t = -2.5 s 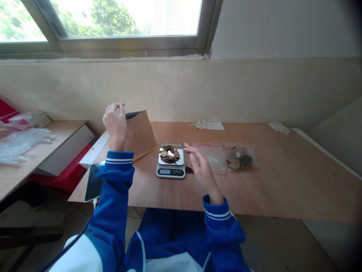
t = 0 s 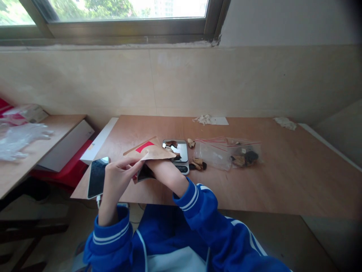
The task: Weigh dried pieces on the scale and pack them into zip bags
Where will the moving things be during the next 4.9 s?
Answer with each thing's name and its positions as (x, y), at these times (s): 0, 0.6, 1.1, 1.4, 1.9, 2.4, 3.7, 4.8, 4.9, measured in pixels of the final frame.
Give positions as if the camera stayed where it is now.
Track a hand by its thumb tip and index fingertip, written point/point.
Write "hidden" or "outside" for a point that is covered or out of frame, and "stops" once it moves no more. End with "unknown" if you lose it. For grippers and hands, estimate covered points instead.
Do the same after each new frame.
brown paper pouch: (149, 154) (150, 156) (150, 157) (149, 154) (152, 153) (138, 142) (133, 135) stops
black dried peel: hidden hidden hidden hidden (162, 158) (191, 148) (180, 149) stops
dark dried peel strip: hidden hidden hidden hidden hidden (198, 151) (207, 175) hidden hidden
left hand: (143, 161)/(143, 163) (147, 164)/(147, 165) (150, 166)/(149, 166) (146, 159)/(146, 158) (147, 153)/(146, 153) (121, 137)/(121, 134) (120, 140)/(112, 136) (131, 161)/(125, 158) (131, 162)/(125, 158)

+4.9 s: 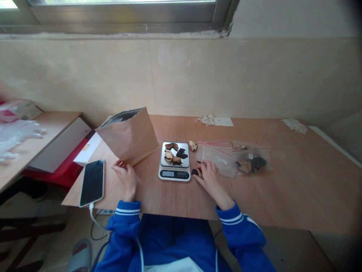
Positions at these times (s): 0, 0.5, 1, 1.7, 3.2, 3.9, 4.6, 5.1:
dark dried peel strip: hidden (209, 186) (209, 186) hidden hidden hidden hidden (206, 176)
brown and black dried peels: hidden (201, 171) (202, 171) hidden (188, 160) (185, 161) stops
right hand: (196, 173)/(196, 168) (207, 170)/(207, 169) (209, 169)/(209, 165) (201, 169)/(201, 165) (187, 160)/(189, 159) (201, 161)/(199, 161) (194, 176)/(194, 166) (202, 175)/(202, 169)

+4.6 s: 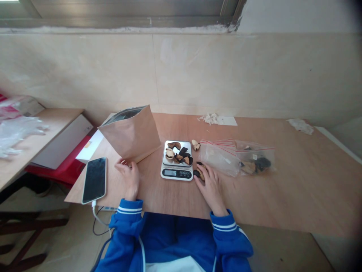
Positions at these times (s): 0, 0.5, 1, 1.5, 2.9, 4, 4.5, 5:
round pale dried peel: (170, 154) (170, 154) (170, 154) (170, 154) (170, 154) (150, 162) stops
oblong pale dried peel: (196, 145) (196, 145) (196, 145) (196, 145) hidden (191, 139) (170, 150) (170, 152)
dark dried peel strip: hidden (208, 176) (210, 174) (206, 146) hidden hidden (199, 141) (199, 141)
left hand: (132, 163)/(125, 159) (132, 163)/(125, 159) (132, 163)/(125, 160) (132, 163)/(125, 160) (130, 165)/(122, 163) (155, 163)/(150, 156) (153, 165)/(149, 159) (153, 165)/(149, 159)
right hand: (196, 176)/(197, 166) (205, 175)/(205, 169) (211, 175)/(205, 168) (204, 146)/(199, 143) (189, 140)/(184, 140) (191, 143)/(190, 138) (175, 151)/(168, 148) (177, 152)/(168, 150)

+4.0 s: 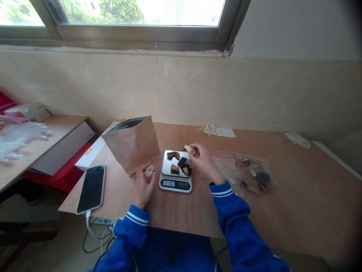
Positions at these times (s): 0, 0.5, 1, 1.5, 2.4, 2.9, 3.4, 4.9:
oblong pale dried peel: (190, 150) (169, 160) (169, 161) (171, 164) (171, 165) (171, 165) (169, 163) (193, 150)
right hand: (190, 154)/(189, 148) (174, 161)/(167, 157) (176, 162)/(167, 160) (181, 160)/(171, 159) (210, 200)/(203, 201) (207, 197)/(200, 197) (170, 168)/(166, 164) (191, 151)/(190, 149)

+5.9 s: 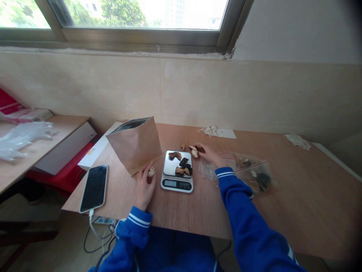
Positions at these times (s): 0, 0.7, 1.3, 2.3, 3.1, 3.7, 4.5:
clear zip bag with red seal: (210, 171) (210, 171) (210, 171) (210, 171) (210, 171) (210, 171) (219, 171)
round pale dried peel: (152, 172) (151, 171) (150, 171) (150, 171) (150, 171) (150, 173) (178, 135)
dark dried peel strip: (200, 149) (205, 146) (208, 156) (210, 154) (210, 158) (215, 155) (205, 149)
left hand: (153, 174)/(152, 163) (153, 174)/(151, 163) (153, 173)/(150, 163) (153, 174)/(150, 163) (153, 174)/(151, 163) (151, 177)/(153, 166) (177, 139)/(181, 132)
right hand: (197, 153)/(195, 146) (205, 145)/(203, 145) (170, 159)/(171, 160) (206, 155)/(207, 154) (207, 158)/(208, 154) (218, 153)/(215, 146) (227, 178)/(227, 172)

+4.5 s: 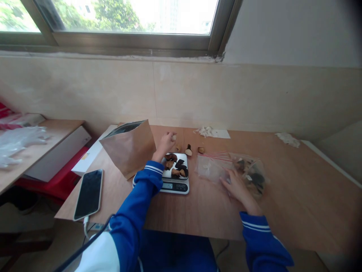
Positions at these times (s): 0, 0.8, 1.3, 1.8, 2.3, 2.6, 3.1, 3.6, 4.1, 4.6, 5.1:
clear zip bag with red seal: (215, 172) (216, 166) (182, 199) (170, 212) (161, 182) (160, 187) (165, 188) (163, 188) (157, 187) (149, 184) (158, 181)
round pale dried peel: (174, 138) (176, 149) stops
black dried peel: (180, 163) (180, 163) (180, 163) (180, 163) (180, 163) (180, 163) hidden hidden hidden (174, 164) (161, 163)
brown and black dried peels: (183, 172) (183, 172) (183, 172) (183, 172) (182, 172) (180, 176) (185, 177) (172, 183) hidden hidden hidden
left hand: (173, 142)/(177, 134) (176, 141)/(176, 136) (185, 203)/(192, 206) (164, 204)/(165, 224) (158, 177)/(162, 189) (158, 182)/(162, 193) (160, 181)/(163, 194) (165, 185)/(164, 199) (149, 179)/(148, 192) (145, 178)/(144, 190) (156, 171)/(157, 182)
right hand: (223, 178)/(223, 172) (229, 166)/(229, 166) (195, 212)/(182, 205) (201, 186)/(193, 179) (175, 178)/(176, 172) (176, 179)/(177, 174) (190, 178)/(187, 173) (172, 186)/(168, 182) (169, 167)/(172, 154) (171, 167)/(169, 163) (161, 167)/(162, 164)

